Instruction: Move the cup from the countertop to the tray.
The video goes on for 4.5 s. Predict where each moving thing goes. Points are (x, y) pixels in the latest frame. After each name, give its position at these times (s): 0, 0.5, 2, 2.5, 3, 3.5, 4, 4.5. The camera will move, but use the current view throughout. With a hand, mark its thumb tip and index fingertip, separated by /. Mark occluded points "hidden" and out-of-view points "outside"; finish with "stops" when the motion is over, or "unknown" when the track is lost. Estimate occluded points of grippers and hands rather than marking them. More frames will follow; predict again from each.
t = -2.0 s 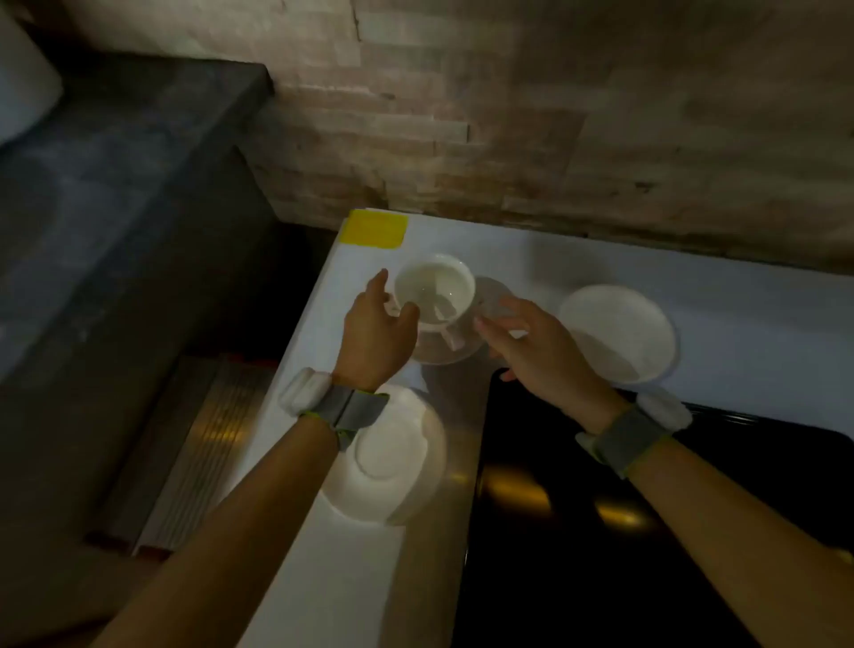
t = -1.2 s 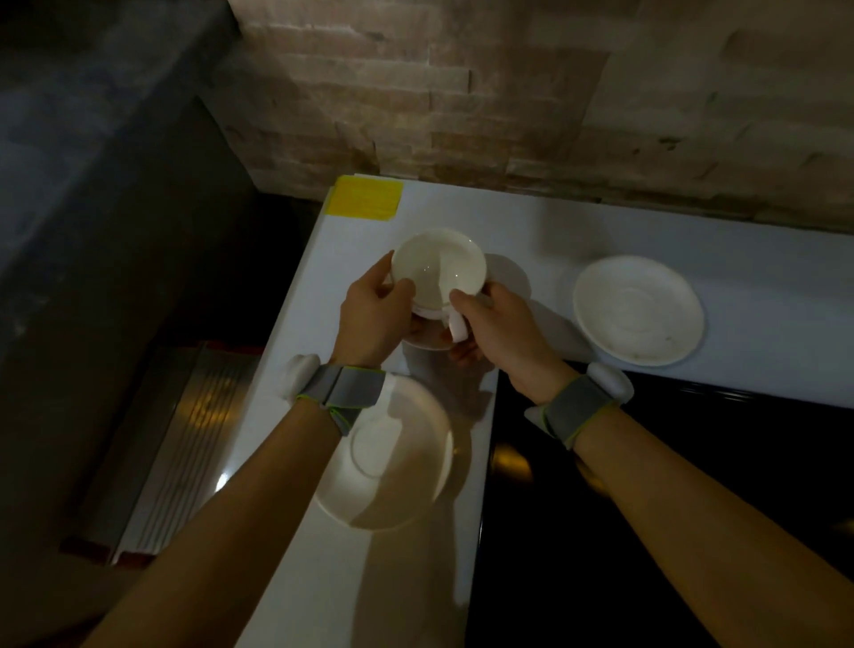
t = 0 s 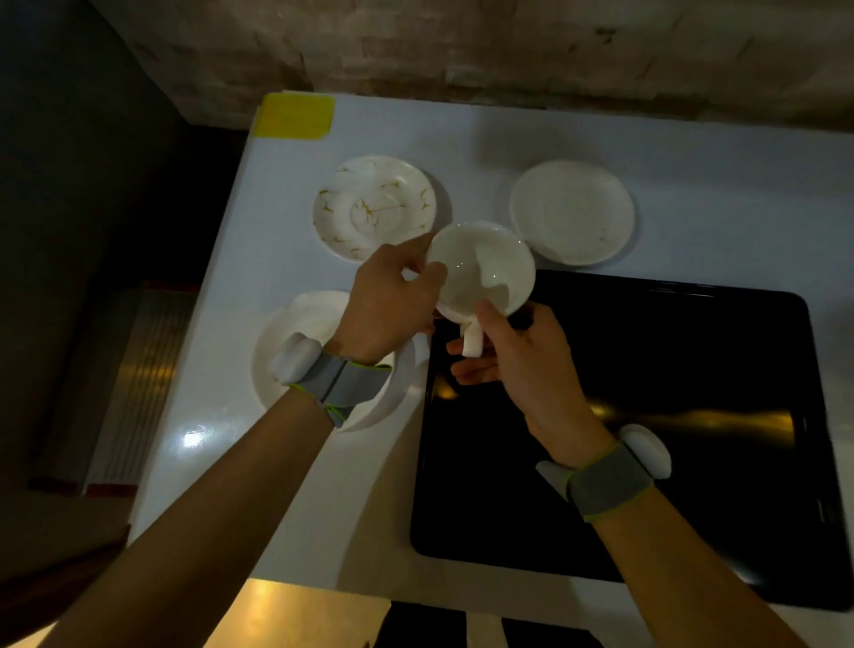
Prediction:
white cup with handle: (480, 275) (483, 290) stops
white cup with handle: hidden hidden outside outside outside outside (780, 311) (624, 299)
left hand: (438, 267)/(457, 247) (445, 284)/(453, 252) outside outside outside outside (762, 319)/(739, 273) (614, 321)/(576, 265)
right hand: (479, 300)/(483, 305) (483, 314)/(492, 312) outside outside outside outside (804, 369)/(759, 395) (640, 353)/(615, 378)

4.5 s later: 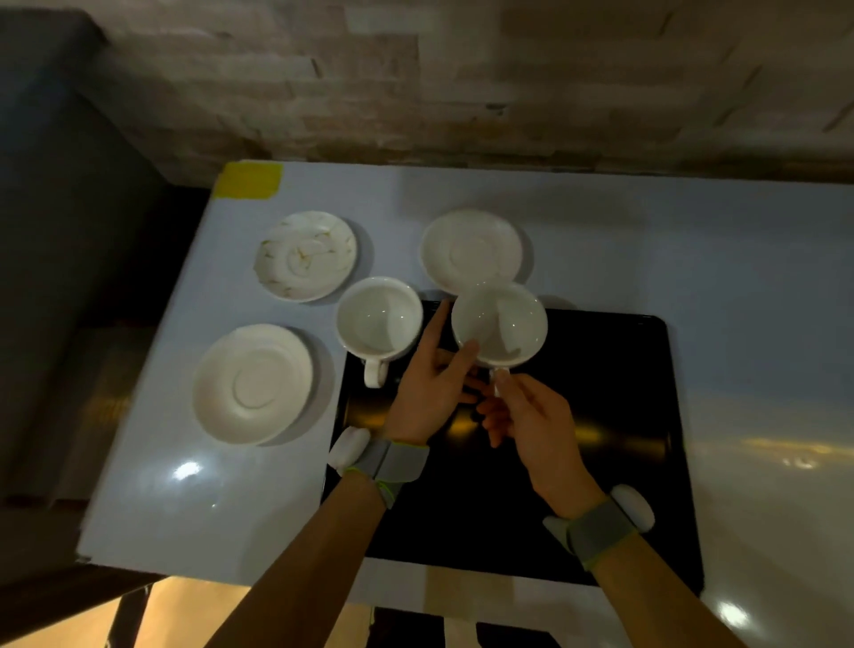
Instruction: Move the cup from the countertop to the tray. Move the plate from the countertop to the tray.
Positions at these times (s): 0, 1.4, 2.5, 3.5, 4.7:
white cup with handle: (499, 325) (469, 331) stops
white saucer with faint markings: (471, 250) (471, 250) (471, 250) (483, 230) (408, 422)
left hand: (478, 343)/(453, 298) (436, 340)/(429, 309) (431, 245)/(419, 223) (433, 227)/(434, 218) (338, 430)/(341, 384)
right hand: (501, 369)/(483, 391) (476, 378)/(471, 389) (508, 248)/(532, 231) (527, 238)/(536, 236) (466, 430)/(479, 426)

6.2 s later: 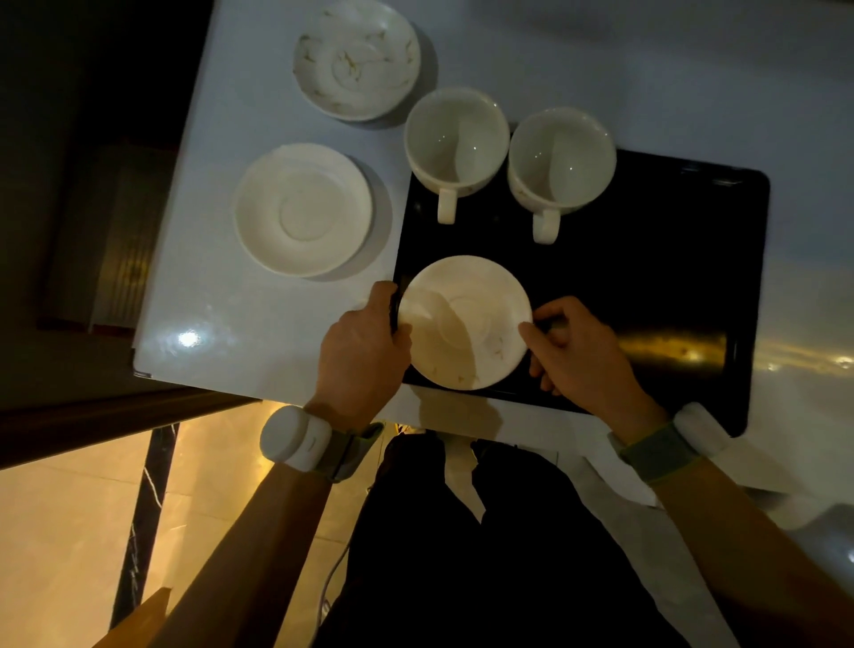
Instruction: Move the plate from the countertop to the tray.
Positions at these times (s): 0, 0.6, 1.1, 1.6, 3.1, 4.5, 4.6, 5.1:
plain white saucer: (303, 210) (303, 210) (306, 212) (310, 218) (470, 324) stops
left hand: (405, 317)/(398, 283) (284, 245)/(288, 247) (244, 215)/(221, 190) (234, 223)/(241, 212) (403, 315)/(403, 268) (329, 163)/(337, 160) (313, 136)/(324, 135) (281, 57)/(287, 51)
right hand: (523, 326)/(533, 318) (402, 276)/(406, 260) (340, 218)/(370, 191) (360, 227)/(364, 210) (531, 331)/(552, 289) (475, 144)/(488, 166) (454, 106)/(466, 126) (400, 12)/(422, 39)

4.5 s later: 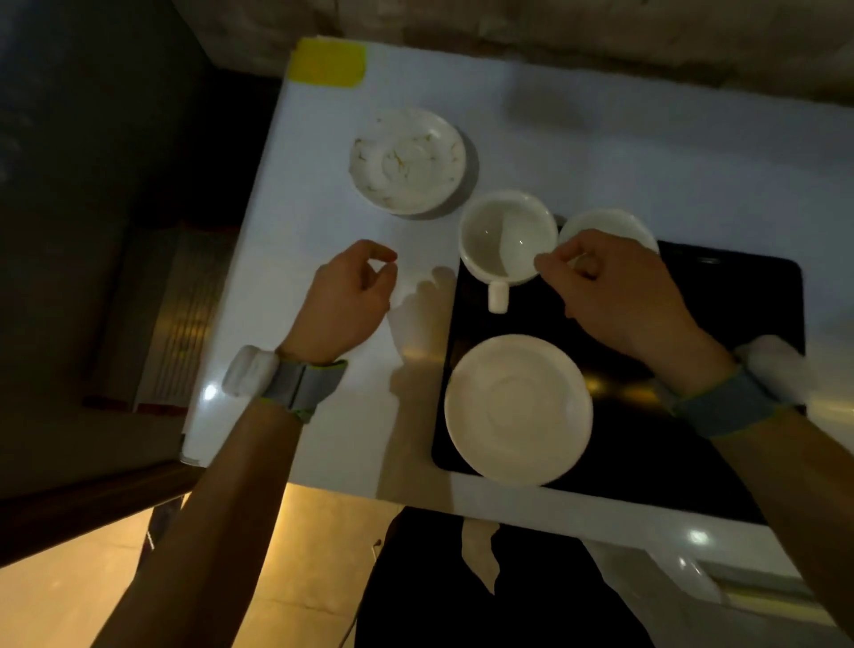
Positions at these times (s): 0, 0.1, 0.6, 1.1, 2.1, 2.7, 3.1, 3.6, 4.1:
gold-veined white saucer: (408, 160) (408, 160) (408, 160) (405, 162) (485, 244) (530, 408) (528, 413) (521, 410) (531, 417)
left hand: (389, 261)/(394, 255) (375, 236)/(383, 232) (341, 162)/(346, 155) (351, 163)/(351, 145) (404, 239)/(406, 195) (459, 388)/(478, 344) (465, 394)/(468, 348) (458, 394)/(454, 347) (462, 373)/(468, 405)
right hand: (537, 252)/(545, 268) (515, 218)/(523, 232) (455, 127)/(471, 147) (446, 159)/(457, 162) (548, 241)/(551, 224) (584, 416)/(588, 371) (576, 428)/(587, 375) (569, 427)/(588, 376) (609, 407)/(613, 418)

